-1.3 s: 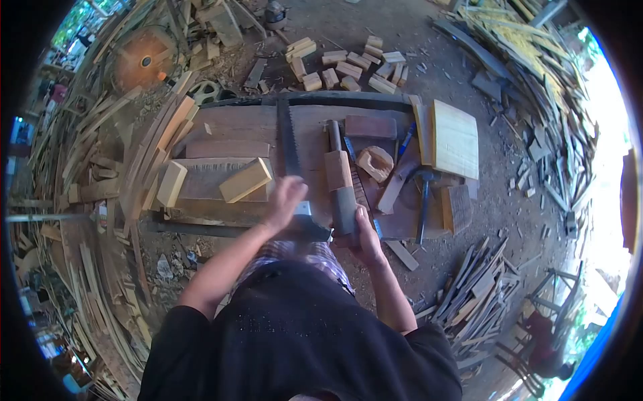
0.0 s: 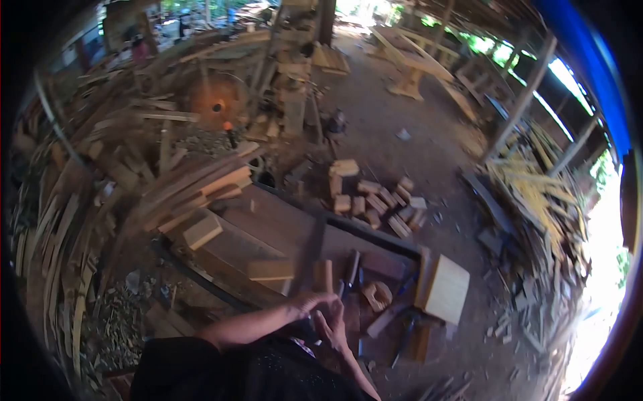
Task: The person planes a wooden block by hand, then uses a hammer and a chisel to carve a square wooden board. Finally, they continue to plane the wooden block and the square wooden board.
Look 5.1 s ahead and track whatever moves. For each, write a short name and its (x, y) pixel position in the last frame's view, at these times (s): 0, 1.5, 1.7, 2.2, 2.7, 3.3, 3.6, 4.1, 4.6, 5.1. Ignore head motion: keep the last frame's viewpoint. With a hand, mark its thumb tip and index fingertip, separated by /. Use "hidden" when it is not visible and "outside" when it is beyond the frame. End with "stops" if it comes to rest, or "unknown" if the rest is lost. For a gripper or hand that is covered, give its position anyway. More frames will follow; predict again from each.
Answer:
wooden sanding block with dark sandpaper: (323, 286) (311, 277) (323, 286) (331, 296) (327, 294) (302, 264) (301, 257) (302, 266) (302, 279) (324, 292)
left hand: (333, 297)/(334, 295) (324, 279)/(320, 275) (312, 276)/(306, 263) (299, 278)/(291, 254) (294, 258)/(288, 256) (282, 255)/(278, 256) stops
right hand: (316, 314)/(334, 297) (309, 293)/(313, 284) (318, 298)/(323, 291) (326, 304)/(331, 299) (323, 306)/(327, 301) (295, 276)/(305, 271) (295, 267)/(302, 265) (298, 277)/(307, 271) (302, 290)/(309, 285) (321, 297)/(328, 295)

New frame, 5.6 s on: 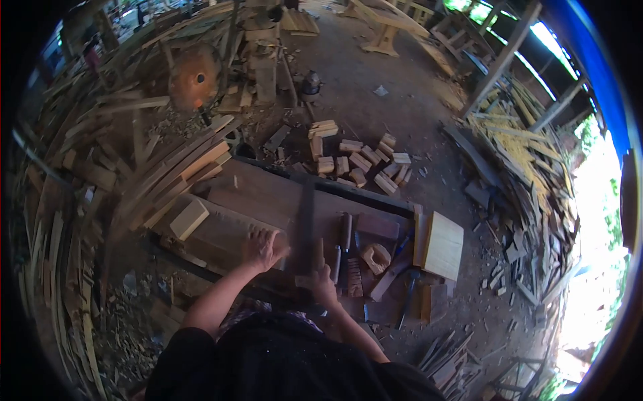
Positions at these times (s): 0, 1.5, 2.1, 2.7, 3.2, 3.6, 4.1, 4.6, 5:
pale wooden block with slanted ends: (267, 248) (239, 246) stops
shorter pale wooden block: (189, 219) (206, 214) (220, 219) (221, 219) (223, 220) (219, 218) (218, 222) (215, 229) (190, 215)
left hand: (286, 249)/(276, 231) (212, 222)/(201, 201) (226, 213)/(219, 204) (225, 212)/(219, 205) (225, 213)/(218, 207) (224, 211)/(215, 202) (233, 225)/(225, 208) (225, 230)/(212, 207) (198, 219)/(190, 203)
right hand: (313, 272)/(325, 266) (297, 276)/(316, 269) (300, 268)/(320, 261) (303, 268)/(322, 263) (302, 268)/(320, 262) (304, 270)/(321, 262) stops

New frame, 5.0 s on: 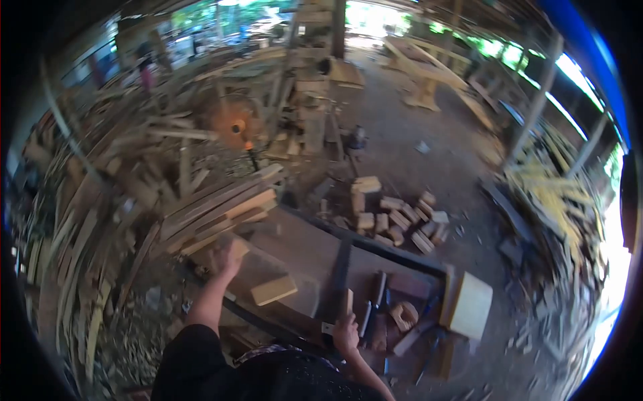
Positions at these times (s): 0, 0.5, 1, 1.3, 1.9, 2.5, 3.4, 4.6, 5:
wooden sanding block with dark sandpaper: (348, 311) (346, 311) (344, 312) (343, 312) (342, 308) (330, 291) (329, 286) (330, 295) (336, 286)
pale wooden block with slanted ends: (274, 291) (274, 291) (274, 291) (278, 287) (299, 291) stops
shorter pale wooden block: (231, 253) (242, 271) stops
left hand: (238, 258)/(233, 242) (251, 271)/(239, 251) (251, 271)/(235, 250) (287, 296)/(276, 271) (320, 284)/(314, 279) (312, 279)/(308, 280) (311, 276)/(307, 278) stops
right hand: (336, 323)/(354, 315) (336, 323)/(355, 314) (337, 322)/(353, 314) (337, 321)/(352, 315) (342, 315)/(346, 310) (325, 301)/(332, 296) (321, 299)/(334, 291) (322, 311)/(334, 301) (323, 300)/(339, 292)

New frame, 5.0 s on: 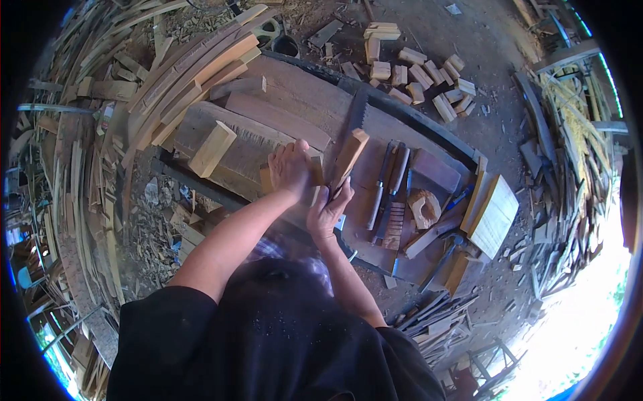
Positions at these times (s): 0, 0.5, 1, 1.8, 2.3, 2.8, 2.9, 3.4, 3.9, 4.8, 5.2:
wooden sanding block with dark sandpaper: (344, 168) (371, 195) (334, 146) (326, 145) (333, 143) (358, 197) (360, 205) (354, 199) (333, 155) (333, 175) (331, 183)
left hand: (304, 152)/(303, 149) (320, 189)/(315, 154) (308, 154)/(302, 156) (309, 153)/(303, 157) (309, 149)/(303, 155) (323, 180)/(311, 156) (324, 187)/(315, 160) (327, 190)/(322, 166) (312, 164)/(306, 163) stops
right hand: (324, 189)/(347, 178) (358, 208)/(373, 200) (323, 176)/(343, 156) (317, 172)/(332, 151) (328, 165)/(339, 149) (353, 214)/(365, 203) (354, 222)/(364, 213) (349, 216)/(357, 205) (330, 175)/(337, 167) (331, 201)/(338, 189) (330, 198)/(337, 187)

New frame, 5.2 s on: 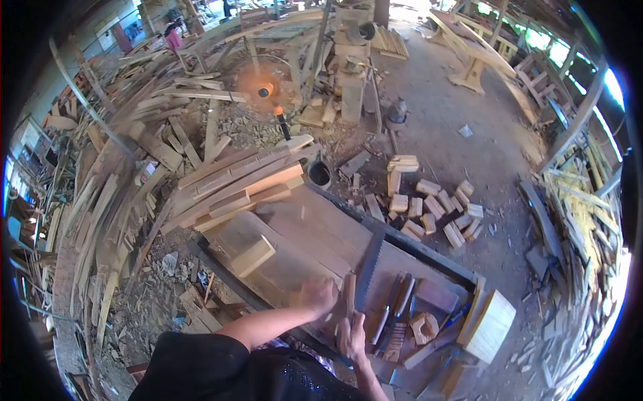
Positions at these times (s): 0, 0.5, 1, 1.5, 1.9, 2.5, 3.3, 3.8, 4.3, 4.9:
wooden sanding block with dark sandpaper: (348, 303) (349, 299) (348, 285) (350, 280) (350, 280) (348, 304) (348, 298) (349, 281) (349, 274) (349, 303)
right hand: (345, 314)/(351, 307) (344, 316)/(349, 313) (347, 295)/(353, 295) (347, 295)/(352, 293) (347, 296)/(352, 293) (345, 319)/(350, 314) (346, 314)/(352, 305) (347, 295)/(353, 289) (347, 288)/(353, 283) (346, 318)/(352, 311)

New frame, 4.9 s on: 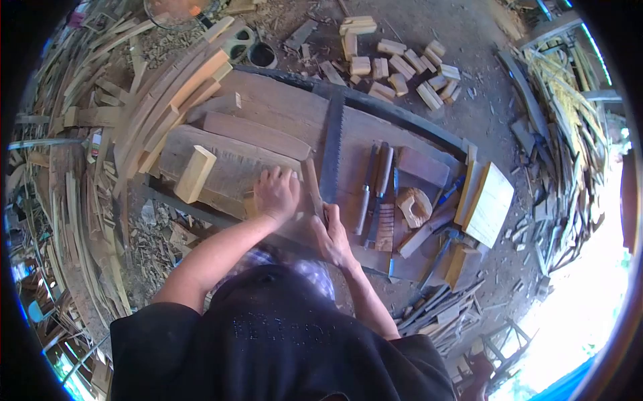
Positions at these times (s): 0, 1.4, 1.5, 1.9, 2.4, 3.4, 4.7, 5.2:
wooden sanding block with dark sandpaper: (314, 195) (307, 160) (311, 176) (313, 176) (316, 197) (311, 161) (316, 185) (320, 217)
right hand: (316, 217)/(322, 205) (308, 190)/(316, 179) (312, 200)/(318, 187) (313, 204)/(321, 191) (316, 224)/(322, 208) (311, 189)/(319, 178) (315, 212)/(322, 196) (321, 246)/(326, 228)

